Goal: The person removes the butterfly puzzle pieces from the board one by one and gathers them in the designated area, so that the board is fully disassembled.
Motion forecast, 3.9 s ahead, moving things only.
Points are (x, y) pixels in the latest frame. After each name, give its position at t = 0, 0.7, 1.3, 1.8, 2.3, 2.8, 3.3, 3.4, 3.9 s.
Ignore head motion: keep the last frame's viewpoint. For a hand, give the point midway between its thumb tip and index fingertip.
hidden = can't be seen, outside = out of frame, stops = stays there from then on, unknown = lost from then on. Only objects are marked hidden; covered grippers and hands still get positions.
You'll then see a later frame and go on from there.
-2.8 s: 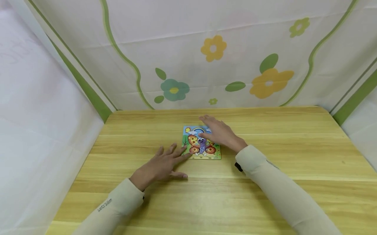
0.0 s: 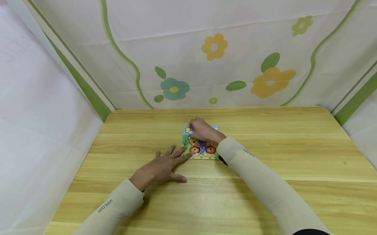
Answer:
sun puzzle piece: (190, 132) (190, 132) (191, 131) (191, 131) (192, 129) (205, 125) (226, 124) (229, 124) (233, 125)
right hand: (189, 133) (188, 133) (189, 133) (190, 132) (191, 131) (203, 126) (227, 123) (230, 123) (234, 125)

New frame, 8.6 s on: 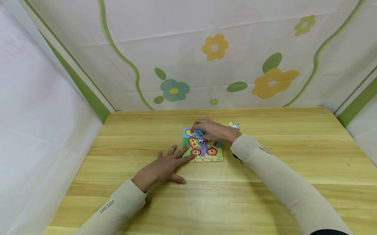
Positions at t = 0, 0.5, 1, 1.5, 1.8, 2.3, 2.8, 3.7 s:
rainbow puzzle piece: (199, 133) (200, 133) (200, 133) (200, 132) (202, 131) (220, 125) (244, 123) (252, 125)
right hand: (196, 136) (197, 136) (198, 136) (199, 136) (201, 134) (219, 127) (244, 124) (251, 127)

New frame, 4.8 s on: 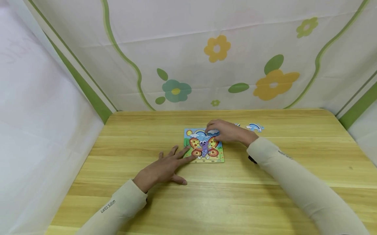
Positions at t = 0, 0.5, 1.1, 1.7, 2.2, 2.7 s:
cloud and wing tip puzzle piece: (213, 134) (213, 134) (214, 134) (214, 133) (221, 131) (244, 125)

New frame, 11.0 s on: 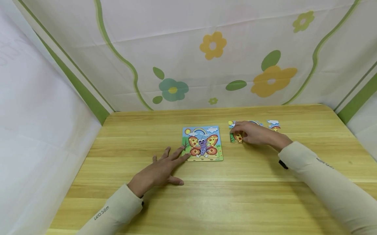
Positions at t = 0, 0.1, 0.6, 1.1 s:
right hand: (238, 136) (238, 136) (238, 137) (223, 136)

